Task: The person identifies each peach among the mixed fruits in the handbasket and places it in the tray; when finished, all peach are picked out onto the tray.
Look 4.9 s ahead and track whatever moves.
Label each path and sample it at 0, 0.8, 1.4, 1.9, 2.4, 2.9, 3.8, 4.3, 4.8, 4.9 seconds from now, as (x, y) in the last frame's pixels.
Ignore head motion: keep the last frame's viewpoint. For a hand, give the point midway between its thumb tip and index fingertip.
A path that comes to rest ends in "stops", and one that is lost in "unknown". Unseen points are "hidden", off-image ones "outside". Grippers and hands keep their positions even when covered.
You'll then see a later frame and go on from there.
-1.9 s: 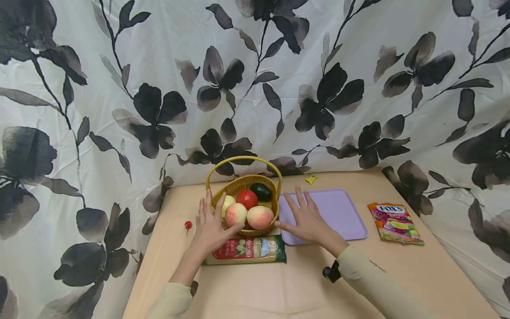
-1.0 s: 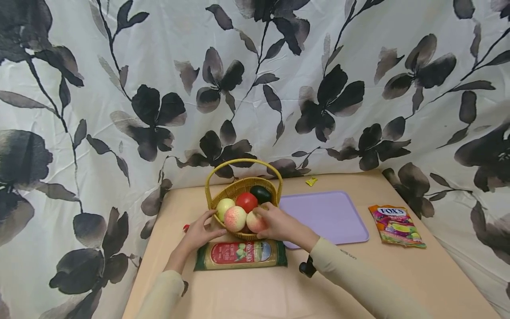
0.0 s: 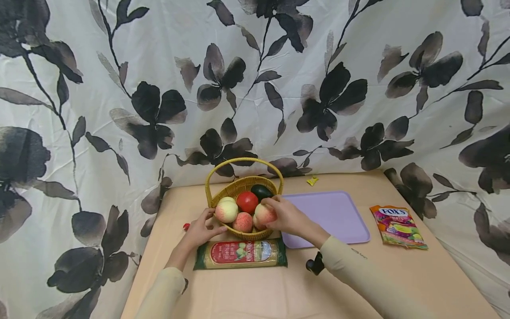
pink and cream peach: (265, 214) (297, 222) (292, 236) stops
right hand: (262, 217) (295, 225) (291, 239) (290, 239) (291, 238) (273, 224) (216, 210) (215, 216) stops

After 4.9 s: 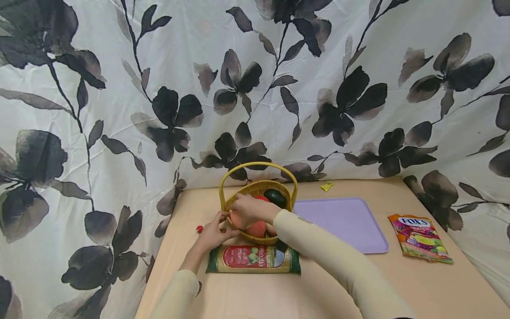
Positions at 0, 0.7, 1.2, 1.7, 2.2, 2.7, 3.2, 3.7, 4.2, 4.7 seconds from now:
reddish pink and cream peach: (239, 217) (263, 214) (294, 218) (324, 221) (331, 239) (330, 241) (329, 241) (329, 240) (329, 240) (328, 244)
right hand: (232, 222) (258, 215) (289, 220) (319, 225) (326, 242) (327, 245) (323, 242) (321, 241) (322, 239) (304, 217)

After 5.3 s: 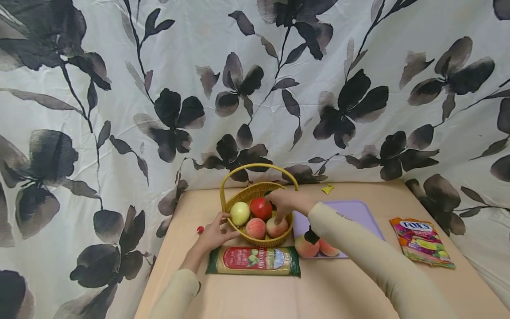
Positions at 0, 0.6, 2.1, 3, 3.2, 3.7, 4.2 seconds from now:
pale yellow peach with pink blush: (277, 227) (276, 226) (279, 218) (335, 223) (345, 224) (352, 239) (352, 245)
right hand: (270, 216) (270, 223) (273, 220) (332, 227) (341, 229) (348, 243) (349, 249)

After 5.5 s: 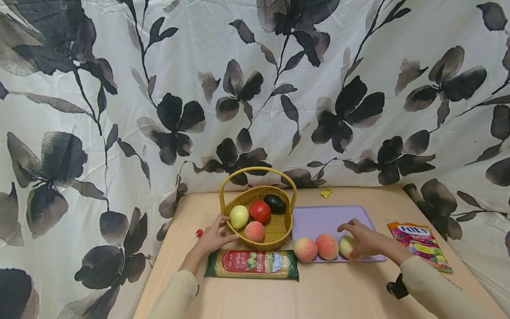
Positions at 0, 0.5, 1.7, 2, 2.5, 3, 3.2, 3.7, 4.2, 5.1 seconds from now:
small pink peach: (254, 232) (254, 232) (254, 232) (254, 232) (255, 232) (259, 231) (267, 229) (307, 214) (364, 223) (377, 247)
right hand: (343, 248) (309, 227) (250, 235) (251, 237) (252, 237) (256, 234) (265, 231) (305, 216) (362, 225) (375, 247)

